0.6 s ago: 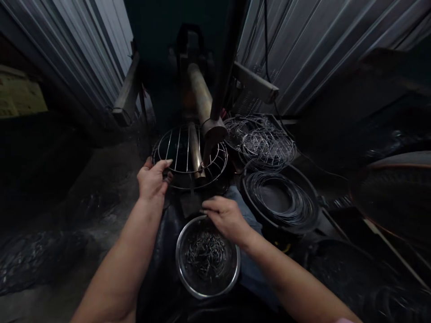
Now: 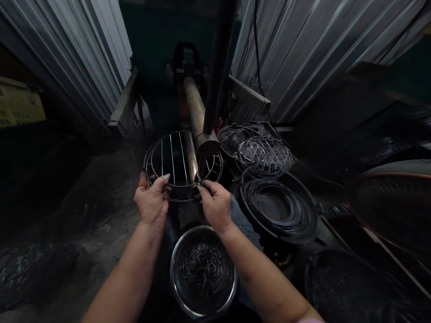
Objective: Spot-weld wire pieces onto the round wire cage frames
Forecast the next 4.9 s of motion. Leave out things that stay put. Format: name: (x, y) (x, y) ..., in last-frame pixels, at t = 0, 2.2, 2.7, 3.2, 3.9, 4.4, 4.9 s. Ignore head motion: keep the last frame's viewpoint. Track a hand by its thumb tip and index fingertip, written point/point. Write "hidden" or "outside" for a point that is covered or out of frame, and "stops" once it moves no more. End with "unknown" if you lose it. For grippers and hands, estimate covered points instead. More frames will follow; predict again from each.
round wire cage frame: (184, 165) (194, 163) (186, 165) (183, 170) (185, 166) stops
short wire piece: hidden hidden hidden (206, 202) (197, 186) (199, 184) (199, 182)
left hand: (168, 175)/(155, 174) (167, 161)/(156, 158) (163, 169)/(152, 170) (165, 180)/(153, 179) (171, 177)/(157, 176) (171, 173)/(158, 175) (171, 170)/(158, 174)
right hand: (201, 186)/(197, 184) (193, 256)/(190, 256) (194, 286)/(190, 286) (207, 204)/(201, 202) (200, 189)/(196, 187) (201, 187)/(199, 186) (201, 185)/(199, 185)

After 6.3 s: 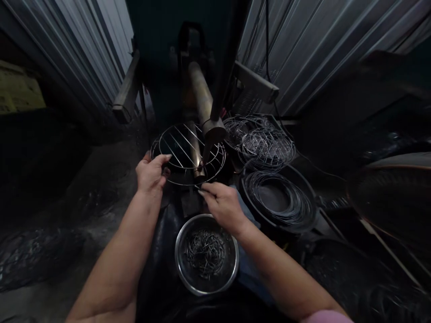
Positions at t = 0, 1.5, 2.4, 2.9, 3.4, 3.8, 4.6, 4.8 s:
round wire cage frame: (189, 153) (194, 153) (194, 153) (196, 152) (195, 156) (189, 166) (189, 163) (190, 161)
short wire piece: (199, 189) (203, 175) (203, 175) (204, 175) hidden hidden hidden hidden
short wire piece: hidden hidden hidden hidden hidden hidden (237, 216) (233, 207)
left hand: (170, 156)/(159, 154) (178, 155)/(166, 155) (179, 156)/(167, 154) (175, 138)/(166, 133) (170, 152)/(162, 151) (169, 171)/(157, 171) (172, 169)/(158, 169) (173, 167)/(159, 170)
right hand: (204, 194)/(196, 195) (205, 176)/(203, 175) (204, 177)/(202, 175) (204, 177)/(203, 175) (217, 182)/(217, 176) (195, 253)/(194, 247) (234, 221)/(235, 215) (231, 209)/(230, 209)

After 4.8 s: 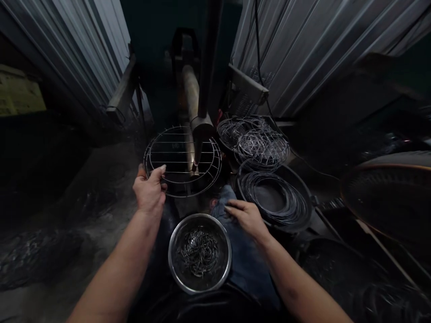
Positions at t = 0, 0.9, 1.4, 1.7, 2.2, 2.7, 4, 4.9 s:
short wire piece: (225, 205) (196, 175) (195, 172) (196, 171) hidden hidden hidden hidden
left hand: (166, 167)/(152, 169) (165, 157)/(153, 156) (166, 153)/(154, 153) (165, 152)/(155, 151) (165, 154)/(155, 149) unknown
right hand: (223, 208)/(222, 208) (197, 177)/(196, 177) (196, 171)/(195, 171) (197, 171)/(195, 171) (195, 208)/(191, 207) (190, 248)/(189, 249) (197, 181)/(191, 181) (196, 172)/(194, 173)

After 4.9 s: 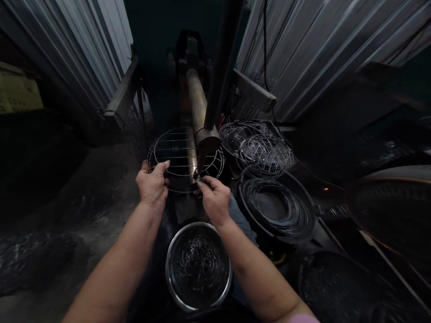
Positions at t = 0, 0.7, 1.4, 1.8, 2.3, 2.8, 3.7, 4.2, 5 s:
round wire cage frame: (186, 160) (189, 160) (178, 168) (185, 170) (184, 164) (184, 161) (186, 161) (183, 164) (181, 162)
short wire piece: hidden hidden hidden (202, 212) (199, 185) (197, 181) hidden hidden hidden
short wire piece: hidden hidden hidden hidden hidden hidden hidden (200, 244) (196, 187)
left hand: (167, 160)/(156, 163) (163, 148)/(155, 151) (157, 172)/(144, 171) (166, 175)/(152, 173) (166, 171)/(153, 169) (166, 165)/(154, 163) (166, 163)/(154, 161) (165, 171)/(152, 170) (167, 170)/(153, 168)
right hand: (198, 181)/(197, 180) (202, 208)/(198, 203) (196, 262)/(194, 262) (207, 216)/(198, 214) (201, 187)/(198, 185) (199, 184)/(197, 183) (195, 242)/(190, 242) (203, 247)/(197, 246) (198, 190)/(195, 185)

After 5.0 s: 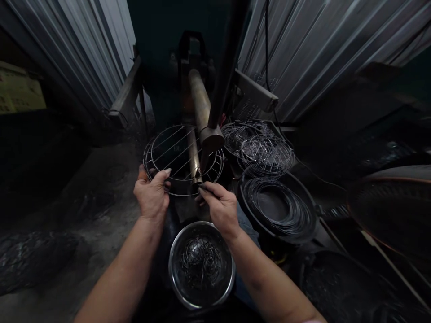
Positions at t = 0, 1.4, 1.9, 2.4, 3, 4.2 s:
short wire piece: hidden hidden hidden hidden (204, 247) (199, 185)
right hand: (201, 188)/(198, 184) (201, 184)/(198, 180) (201, 185)/(199, 183) (199, 244)/(200, 242) (209, 251)/(200, 248) (202, 187)/(200, 185)

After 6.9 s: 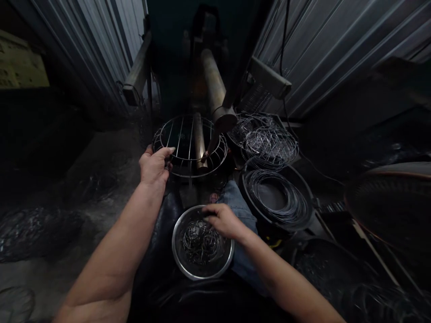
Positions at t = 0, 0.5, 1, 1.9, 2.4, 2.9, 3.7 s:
round wire cage frame: (190, 145) (189, 144) (191, 143) (192, 144) (192, 145) (194, 143) (201, 161)
short wire piece: (203, 214) (201, 171) (204, 164) (204, 166) (203, 166) (201, 165) hidden
left hand: (173, 147)/(161, 147) (176, 152)/(161, 148) (179, 151)/(166, 148) (178, 146)/(166, 146) (178, 145)/(163, 144) (174, 140)/(155, 124) (181, 171)/(196, 156)
right hand: (205, 217)/(196, 215) (201, 172)/(197, 170) (206, 165)/(203, 165) (206, 167)/(205, 164) (204, 167)/(205, 166) (204, 168)/(202, 166) (231, 162)/(229, 153)

